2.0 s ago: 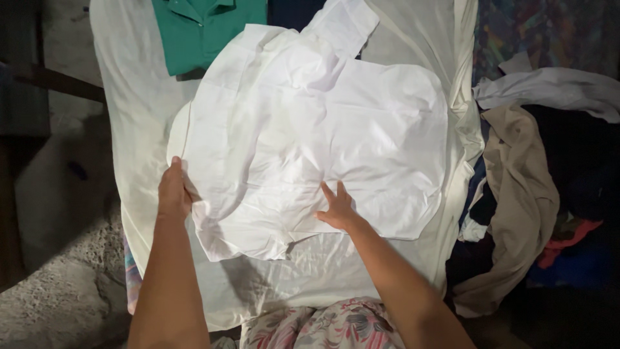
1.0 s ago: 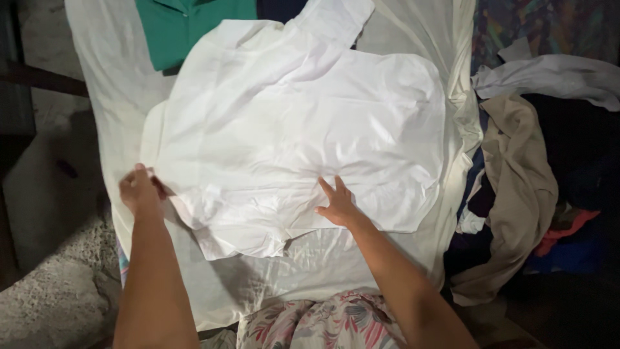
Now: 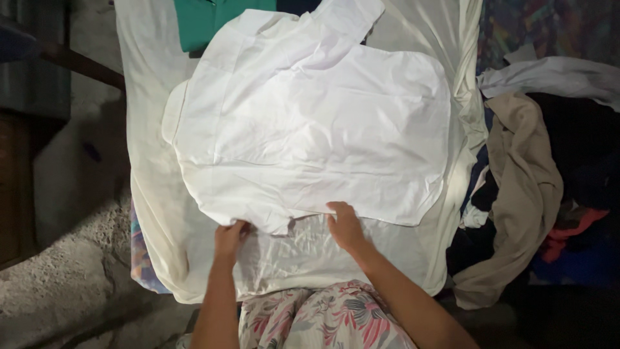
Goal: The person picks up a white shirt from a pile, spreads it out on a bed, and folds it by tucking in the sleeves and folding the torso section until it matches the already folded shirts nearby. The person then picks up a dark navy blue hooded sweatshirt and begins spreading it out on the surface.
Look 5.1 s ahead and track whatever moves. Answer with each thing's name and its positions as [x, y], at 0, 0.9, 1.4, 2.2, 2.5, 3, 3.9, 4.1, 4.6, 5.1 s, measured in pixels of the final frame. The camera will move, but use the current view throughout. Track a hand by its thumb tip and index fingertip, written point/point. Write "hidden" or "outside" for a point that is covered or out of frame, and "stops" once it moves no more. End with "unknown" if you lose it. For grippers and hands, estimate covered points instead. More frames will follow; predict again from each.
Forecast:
left hand: [243, 221]/[245, 219] [250, 186]/[253, 195] [280, 212]/[264, 214] [251, 191]/[253, 199] [253, 212]/[250, 217] [234, 173]/[220, 179] [214, 202]/[206, 208] [221, 203]/[215, 212] [217, 209]/[215, 214] [210, 212]/[209, 221]
right hand: [328, 216]/[329, 205] [294, 210]/[315, 181] [302, 209]/[310, 198] [300, 214]/[293, 214] [325, 219]/[333, 223] [380, 203]/[370, 208] [394, 217]/[393, 218] [353, 221]/[347, 225] [352, 215]/[351, 220] [413, 212]/[409, 216]

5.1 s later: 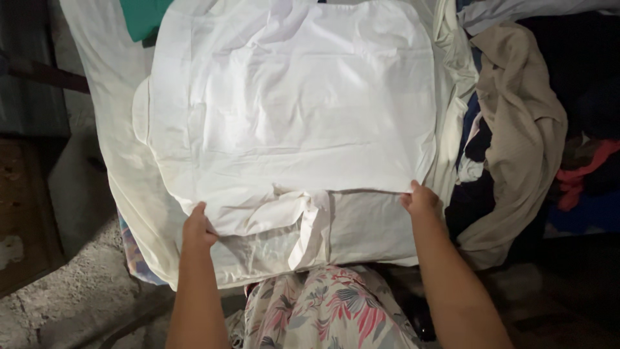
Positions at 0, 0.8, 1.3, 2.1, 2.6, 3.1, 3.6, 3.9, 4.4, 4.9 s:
white long-sleeved shirt: [289, 105] [287, 87] [287, 84] [283, 87] [283, 85] [281, 87] [285, 86] [282, 89] [283, 94] [284, 94]
left hand: [202, 204]/[202, 212] [186, 144]/[203, 139] [212, 138]/[220, 135] [210, 139]/[219, 131] [214, 142]/[218, 129] [229, 149]/[231, 147] [242, 136]/[251, 134] [202, 134]/[217, 131] [186, 161]/[184, 161] [187, 163]/[203, 172]
right hand: [414, 178]/[412, 182] [423, 136]/[420, 139] [370, 139]/[364, 140] [288, 181]/[281, 190] [344, 150]/[348, 147] [379, 115]/[377, 116] [355, 117]/[338, 111] [396, 103]/[389, 100] [396, 137]/[394, 138] [399, 150]/[389, 161]

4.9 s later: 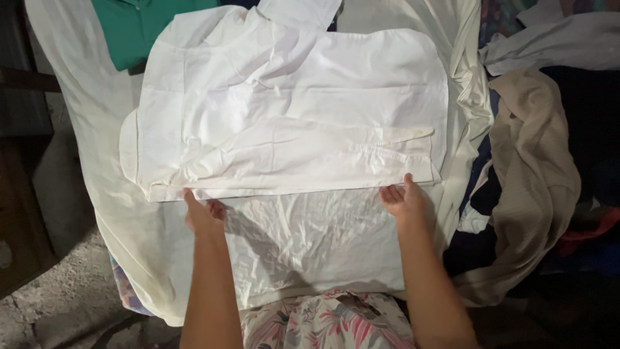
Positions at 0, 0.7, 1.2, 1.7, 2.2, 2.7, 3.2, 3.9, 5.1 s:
white long-sleeved shirt: [289, 114] [289, 115] [289, 150] [285, 162] [285, 169] [285, 165] [285, 170] [290, 167] [285, 168]
left hand: [186, 189]/[203, 196] [189, 179]/[193, 173] [188, 217]/[190, 212] [186, 233]/[188, 226] [180, 241]/[179, 236] [223, 221]/[215, 213] [191, 215]/[188, 209] [165, 160]/[147, 148] [254, 129]/[256, 125]
right hand: [409, 174]/[397, 184] [411, 156]/[408, 151] [409, 192]/[410, 185] [410, 217]/[408, 215] [426, 233]/[423, 237] [391, 205]/[396, 204] [347, 191]/[355, 173] [335, 189]/[349, 157] [321, 155]/[324, 143]

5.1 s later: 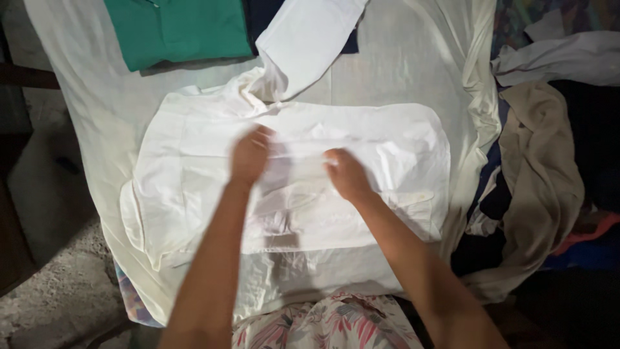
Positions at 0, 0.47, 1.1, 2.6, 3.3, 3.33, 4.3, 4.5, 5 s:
white long-sleeved shirt: [291, 178] [286, 173] [270, 159] [299, 204] [300, 199] [303, 199] [285, 187] [289, 184] [293, 184]
left hand: [259, 139]/[261, 133] [253, 130]/[247, 103] [306, 111]/[310, 87] [252, 213]/[257, 209] [295, 209]/[287, 204] [299, 206]/[292, 200] [358, 157]/[361, 147] [367, 158]/[369, 149] [397, 164]/[410, 159]
right hand: [327, 166]/[330, 153] [382, 137]/[390, 122] [334, 115]/[333, 92] [433, 215]/[436, 205] [416, 200]/[421, 191] [414, 196]/[419, 187] [412, 132]/[416, 138] [425, 144]/[427, 152] [441, 151]/[419, 138]

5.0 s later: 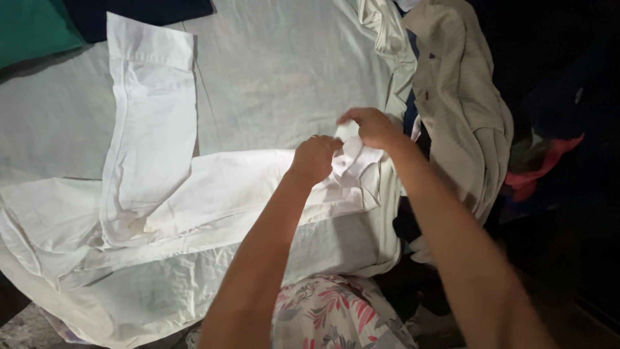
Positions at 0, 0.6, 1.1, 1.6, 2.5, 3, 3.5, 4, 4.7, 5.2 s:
white long-sleeved shirt: [213, 199] [216, 195] [215, 192] [213, 193] [212, 194] [214, 191] [205, 200] [205, 206] [208, 223] [197, 228]
left hand: [325, 156]/[338, 148] [314, 139]/[316, 126] [331, 180]/[336, 165] [330, 190]/[346, 185] [300, 141]/[295, 130] [341, 191]/[328, 158] [273, 204]/[239, 180] [219, 241]/[204, 224] [143, 229]/[113, 220] [161, 250]/[165, 230]
right hand: [367, 134]/[342, 124] [385, 114]/[386, 116] [324, 143]/[343, 136] [365, 133]/[366, 135] [369, 126]/[363, 124] [373, 120]/[376, 112] [340, 178]/[356, 142] [336, 169]/[351, 142] [246, 207]/[246, 194] [180, 196]/[198, 177]

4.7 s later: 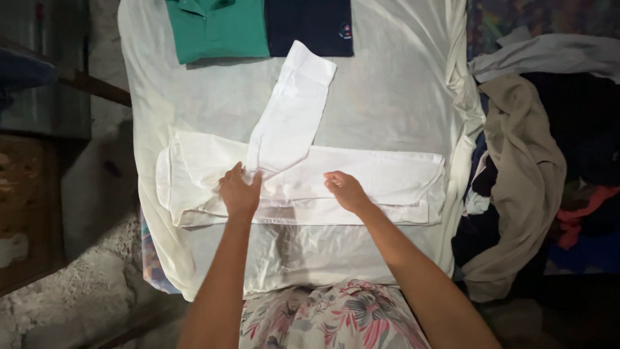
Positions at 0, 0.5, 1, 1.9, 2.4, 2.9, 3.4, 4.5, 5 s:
white long-sleeved shirt: [300, 184] [293, 185] [287, 187] [290, 184] [299, 186] stops
left hand: [255, 175]/[237, 163] [266, 193]/[273, 178] [246, 195]/[240, 189] [233, 191]/[237, 172] [224, 184]/[232, 180] [222, 184]/[230, 180] [226, 180]/[229, 181] [197, 177]/[192, 184] [193, 158]/[188, 163]
right hand: [327, 183]/[326, 175] [289, 157]/[298, 152] [292, 155]/[295, 149] [296, 187]/[292, 182] [336, 222]/[336, 221] [353, 178]/[345, 184] [382, 202]/[374, 203] [333, 193]/[352, 171] [321, 193]/[349, 168]

